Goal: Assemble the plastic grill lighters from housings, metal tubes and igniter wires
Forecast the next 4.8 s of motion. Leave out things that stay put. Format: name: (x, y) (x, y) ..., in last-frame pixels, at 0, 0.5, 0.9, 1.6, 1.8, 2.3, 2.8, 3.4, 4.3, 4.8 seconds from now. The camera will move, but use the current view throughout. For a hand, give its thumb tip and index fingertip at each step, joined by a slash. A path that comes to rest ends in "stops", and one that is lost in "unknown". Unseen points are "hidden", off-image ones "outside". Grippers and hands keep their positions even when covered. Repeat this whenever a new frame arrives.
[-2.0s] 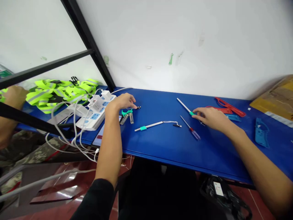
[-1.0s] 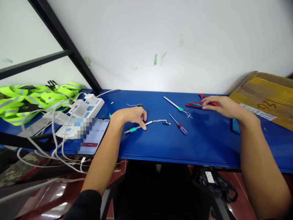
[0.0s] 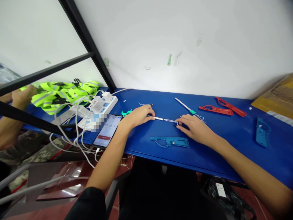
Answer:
metal tube with green collar and wired igniter: (157, 118) (157, 133) (152, 138) (150, 137) (152, 134) (152, 134) (154, 133) (152, 134) (149, 136) (149, 136)
black igniter with white wire: (150, 105) (150, 105) (150, 105) (150, 105) (150, 105) (150, 105) (150, 105) (150, 105) (150, 105) (156, 105)
left hand: (154, 118)/(153, 118) (151, 135)/(159, 131) (148, 139)/(152, 137) (148, 140)/(149, 139) (151, 139)/(152, 134) (148, 135)/(150, 133) (152, 140)/(155, 134) (151, 141)/(157, 140) (144, 98)/(145, 95) (154, 105)/(155, 106)
right hand: (177, 126)/(176, 125) (181, 141)/(177, 134) (176, 145)/(170, 142) (178, 143)/(171, 135) (178, 143)/(172, 136) (174, 144)/(172, 135) (173, 144)/(171, 143) (179, 139)/(177, 140) (166, 113)/(164, 115) (166, 108)/(166, 111)

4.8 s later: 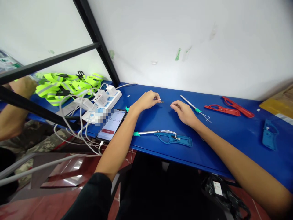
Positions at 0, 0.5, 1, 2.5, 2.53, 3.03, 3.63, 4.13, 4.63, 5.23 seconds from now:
metal tube with green collar and wired igniter: (152, 132) (152, 132) (152, 132) (156, 131) (155, 131) (154, 132) (158, 128) stops
black igniter with white wire: (161, 101) (169, 104) (169, 103) (165, 106) (165, 106) (165, 106) (165, 106) (172, 110) (180, 114) (181, 113)
left hand: (159, 101)/(160, 103) (167, 104)/(168, 105) (167, 104)/(170, 102) (159, 134)/(163, 129) (158, 134)/(161, 129) (157, 134)/(158, 131) (160, 107)/(160, 102) (170, 108)/(170, 110) (178, 113)/(178, 110) (181, 115)/(177, 113)

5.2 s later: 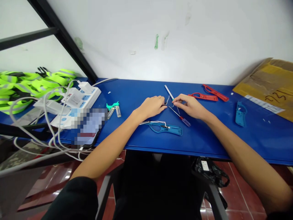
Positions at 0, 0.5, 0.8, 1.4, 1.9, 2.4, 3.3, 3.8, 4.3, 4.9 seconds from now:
black igniter with white wire: (165, 105) (168, 103) (168, 96) (171, 98) (174, 98) (174, 97) (172, 99) (174, 98) (177, 96) (177, 97)
metal tube with green collar and loose wires: (171, 95) (175, 94) (177, 97) (178, 97) (176, 104) (178, 107) (178, 108) (178, 109) (181, 111) (181, 112)
left hand: (166, 106)/(163, 105) (166, 104)/(166, 104) (164, 96)/(166, 97) (170, 99)/(173, 98) (173, 98)/(174, 92) (173, 95)/(175, 92) (171, 97)/(174, 96) (172, 97)/(176, 92) (176, 98)/(175, 94) (176, 99)/(176, 94)
right hand: (173, 104)/(172, 105) (173, 100)/(172, 100) (174, 99)/(173, 100) (175, 100)/(174, 101) (176, 101)/(175, 101) (176, 97)/(178, 99) (177, 98)/(180, 100) (176, 100)/(177, 101) stops

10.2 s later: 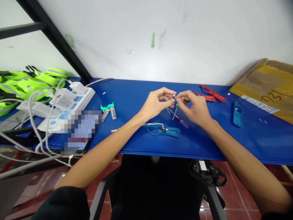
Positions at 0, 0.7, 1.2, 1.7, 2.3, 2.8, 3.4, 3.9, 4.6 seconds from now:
black igniter with white wire: (174, 98) (167, 93) (153, 95) (152, 97) stops
metal tube with green collar and loose wires: (176, 109) (175, 98) (172, 94) stops
left hand: (176, 101)/(176, 95) (170, 95)/(169, 89) (156, 94)/(154, 92) (151, 111)/(149, 108) (147, 126)/(149, 125) (145, 128)/(150, 124) (141, 129)/(150, 127) (142, 128)/(149, 128) (145, 132)/(147, 130)
right hand: (176, 100)/(176, 99) (171, 103)/(174, 89) (168, 110)/(164, 101) (170, 136)/(166, 127) (169, 130)/(166, 129) (168, 130)/(165, 128) (169, 131)/(165, 130) stops

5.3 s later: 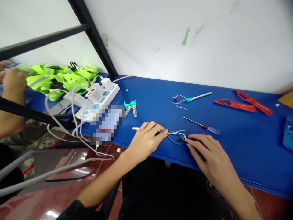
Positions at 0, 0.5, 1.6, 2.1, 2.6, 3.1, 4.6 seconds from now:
blue lighter housing half: (181, 139) (182, 139) (180, 140) (180, 141) (185, 141) (185, 142) (194, 144)
clear fuel tank with green top: (135, 110) (135, 110) (135, 110) (135, 110) (135, 110) (135, 110) (119, 80)
left hand: (165, 135)/(169, 132) (166, 136)/(168, 134) (167, 139)/(169, 137) (167, 139)/(170, 138) (167, 139)/(170, 137) (167, 139)/(170, 135) (122, 89)/(120, 82)
right hand: (190, 147)/(185, 141) (184, 142)/(184, 126) (184, 137)/(178, 135) (182, 136)/(179, 139) (178, 145)/(179, 135) (181, 148)/(184, 131) unknown

